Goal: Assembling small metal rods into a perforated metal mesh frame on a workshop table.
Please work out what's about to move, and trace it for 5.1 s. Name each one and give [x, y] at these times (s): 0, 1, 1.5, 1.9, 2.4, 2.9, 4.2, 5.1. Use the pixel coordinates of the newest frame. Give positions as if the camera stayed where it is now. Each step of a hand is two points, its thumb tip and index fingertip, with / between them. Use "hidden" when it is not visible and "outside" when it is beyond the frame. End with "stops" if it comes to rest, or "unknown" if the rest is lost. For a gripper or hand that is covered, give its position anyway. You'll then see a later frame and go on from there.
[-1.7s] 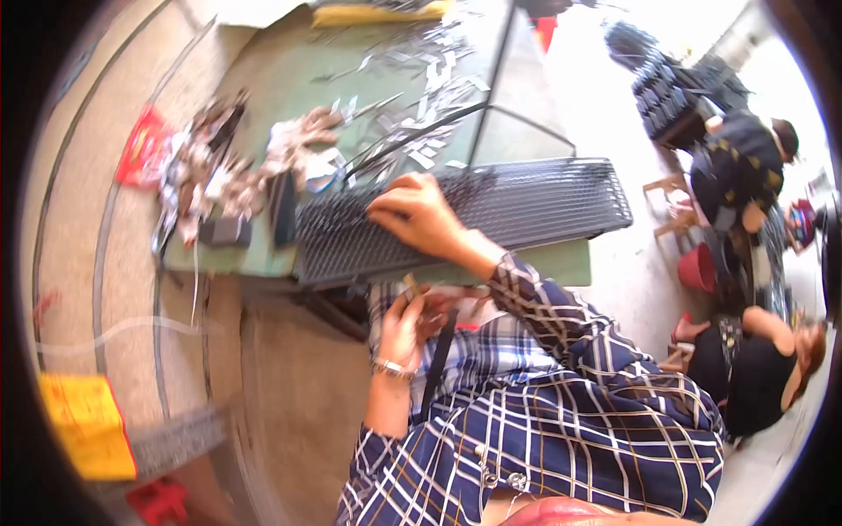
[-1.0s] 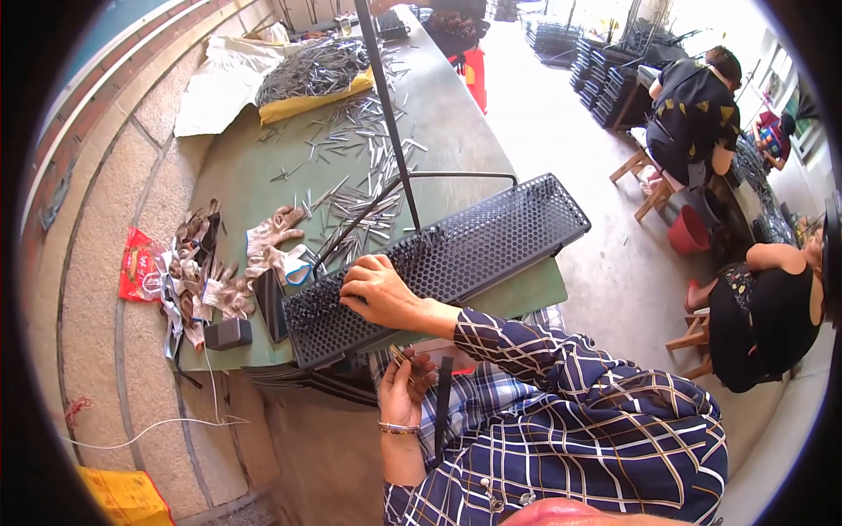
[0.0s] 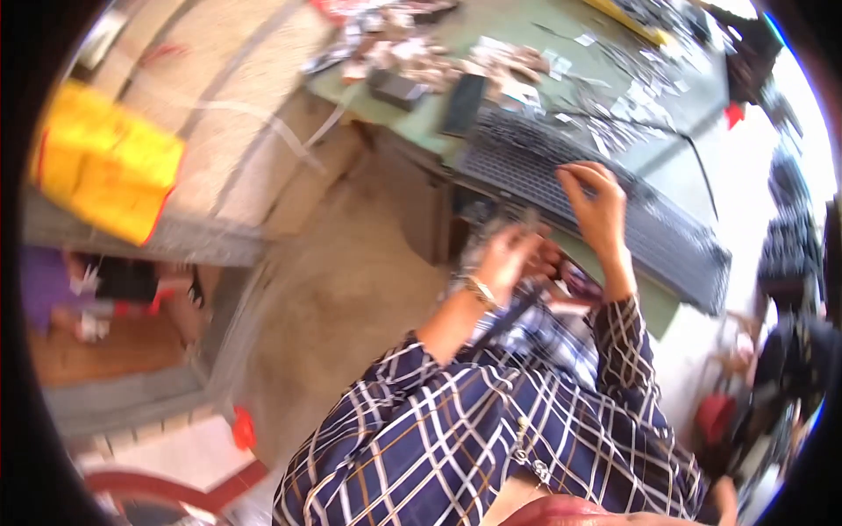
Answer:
thin metal rod: [530, 220] [552, 242] [567, 248] [551, 244] [550, 253] [548, 255] [559, 264] [555, 259]
left hand: [537, 236]/[545, 234] [553, 248]/[560, 252] [555, 251]/[563, 253] [540, 250]/[550, 251] [547, 261]/[549, 263] [544, 259]/[546, 263] [555, 270]/[555, 269] [549, 266]/[552, 266]
right hand: [565, 176]/[568, 170] [569, 240]/[565, 233] [589, 240]/[584, 233] [574, 241]/[570, 233] [565, 253]/[564, 245] [562, 253]/[560, 245] [580, 266]/[571, 255] [572, 258]/[567, 252]

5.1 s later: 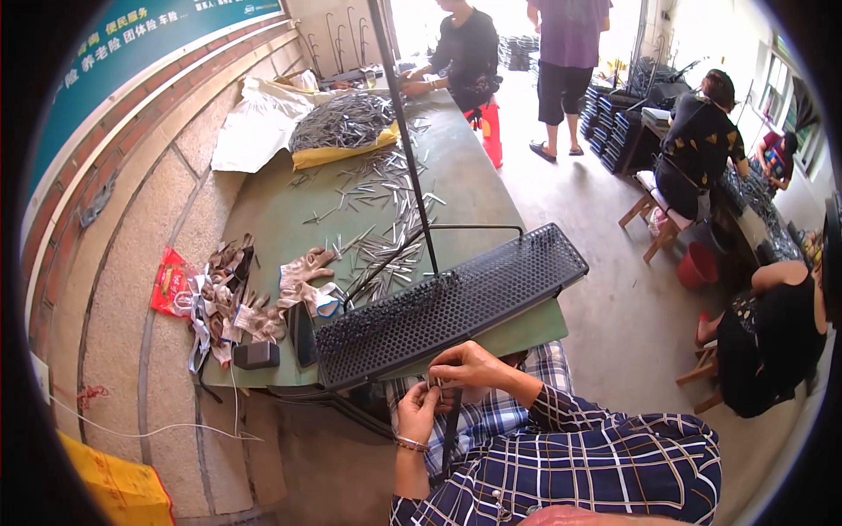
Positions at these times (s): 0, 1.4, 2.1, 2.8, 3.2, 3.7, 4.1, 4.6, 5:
thin metal rod: [432, 381] [433, 369] [437, 372] [438, 369] [438, 373] [435, 364] [423, 363] [424, 358] [420, 365]
left hand: [435, 388]/[439, 384] [438, 377]/[442, 375] [440, 378]/[446, 378] [438, 377]/[441, 375] [438, 377]/[442, 376] [436, 369]/[439, 366] [430, 368]/[437, 364] [430, 367]/[437, 357] [426, 374]/[433, 363]
right hand: [436, 373]/[433, 370] [437, 355]/[434, 356] [439, 360]/[435, 359] [441, 357]/[436, 353] [442, 359]/[437, 355] [438, 353]/[435, 349] [443, 326]/[439, 322] [408, 301]/[405, 296] [383, 315]/[381, 308]

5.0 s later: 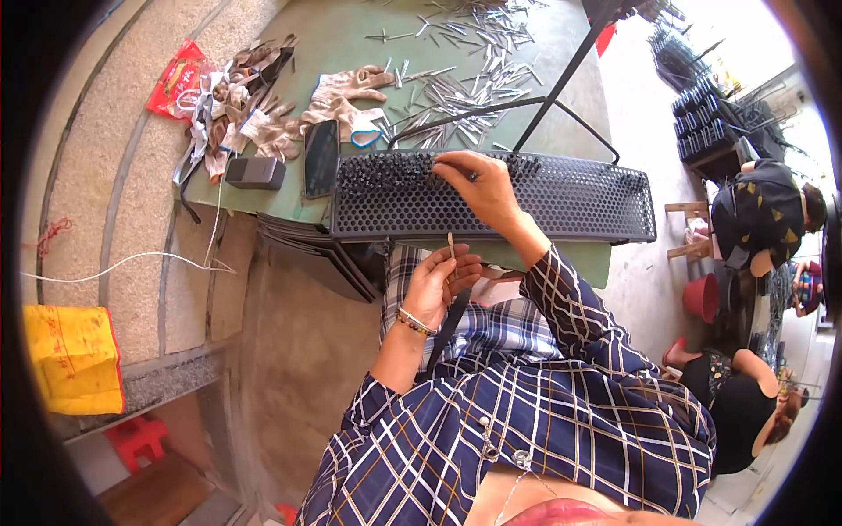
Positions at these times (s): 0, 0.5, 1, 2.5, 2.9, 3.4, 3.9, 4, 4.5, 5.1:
thin metal rod: [451, 246] [450, 250] hidden [449, 168] hidden hidden hidden hidden hidden hidden
right hand: [439, 171]/[440, 162] [445, 173]/[446, 165] [442, 179]/[441, 171] [455, 170]/[458, 159] [444, 188]/[445, 175] [569, 186]/[571, 172] [505, 140]/[492, 101] [502, 144]/[488, 100] [491, 127]/[492, 115] [476, 108]/[476, 105]

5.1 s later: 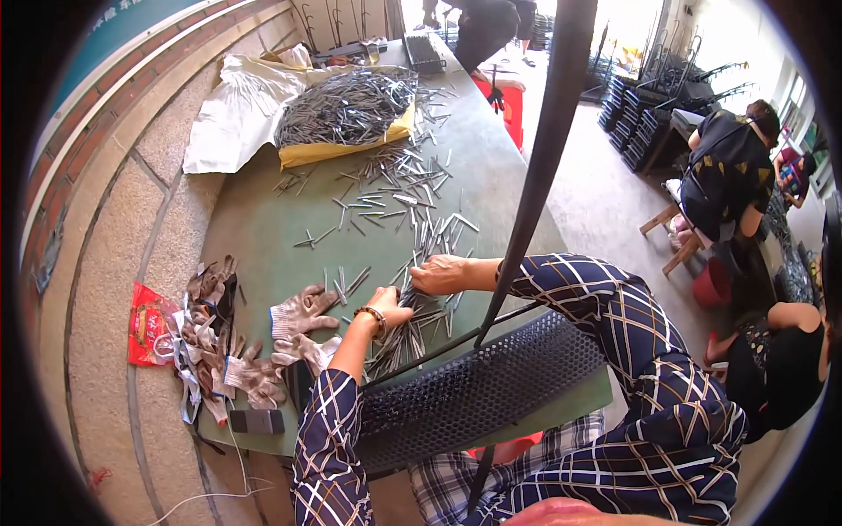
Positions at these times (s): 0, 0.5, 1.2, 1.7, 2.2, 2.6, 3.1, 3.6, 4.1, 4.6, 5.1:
bundle of metal rods: [410, 295] [415, 292] [416, 307] [379, 291] [360, 263] [370, 266] [283, 288] [503, 440] [542, 430] [531, 411] [536, 412]
left hand: [415, 319]/[395, 295] [421, 312]/[399, 293] [412, 316]/[404, 301] [389, 287]/[385, 289] [372, 254]/[370, 263] [378, 254]/[378, 265] [262, 239]/[274, 245] [539, 425]/[538, 422] [575, 420]/[568, 407] [554, 400]/[549, 392] [557, 403]/[554, 398]
right hand: [426, 286]/[424, 282] [434, 279]/[432, 270] [585, 250]/[583, 246] [626, 300]/[622, 299] [623, 318]/[620, 318] [626, 322]/[623, 320] [633, 336]/[630, 333] [556, 386]/[512, 392] [559, 384]/[547, 394] [560, 385]/[533, 384] [591, 394]/[588, 365]

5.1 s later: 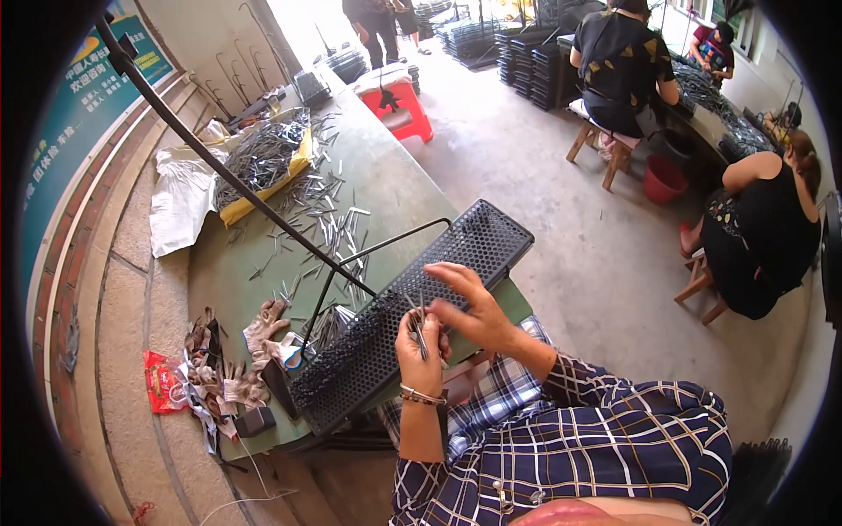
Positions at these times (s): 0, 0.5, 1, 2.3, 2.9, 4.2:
bundle of metal rods: [420, 330] [440, 333] [444, 353] [445, 373] [438, 374] [433, 374]
left hand: [433, 317]/[436, 315] [442, 329]/[449, 319] [438, 336]/[449, 327] [434, 352]/[446, 347] [432, 355]/[442, 347] [426, 354]/[436, 347]
right hand: [443, 295]/[433, 272] [442, 372]/[429, 361] [452, 373]/[430, 362] [391, 288]/[387, 275] [386, 294]/[381, 282] [391, 303]/[383, 294]

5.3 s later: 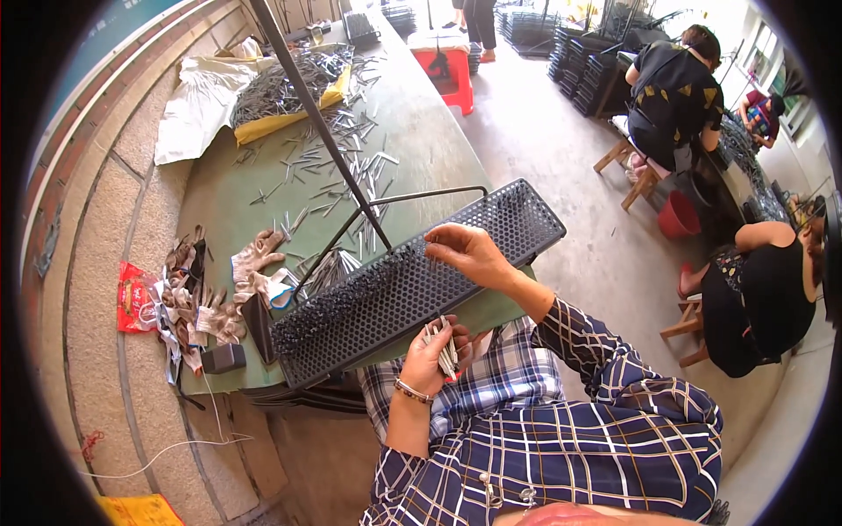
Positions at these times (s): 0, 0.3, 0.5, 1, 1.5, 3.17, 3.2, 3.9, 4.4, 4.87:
bundle of metal rods: [445, 351] [448, 347] [448, 346] [449, 346] [451, 347] [453, 345] [454, 345] [451, 345] [454, 344] [435, 333]
left hand: [447, 329]/[452, 320] [449, 325]/[459, 317] [448, 324]/[457, 318] [448, 323]/[458, 319] [450, 324]/[459, 320] [452, 324]/[462, 320] [453, 324]/[463, 320] [452, 324]/[462, 320] [452, 322]/[462, 316] [434, 316]/[442, 310]
right hand: [431, 250]/[427, 241] [429, 236]/[426, 221] [421, 245]/[418, 229] [412, 241]/[407, 227] [415, 243]/[410, 233] [414, 248]/[413, 241] [413, 248]/[413, 241] [411, 252]/[414, 246] [417, 245]/[421, 240] [421, 290]/[425, 289]

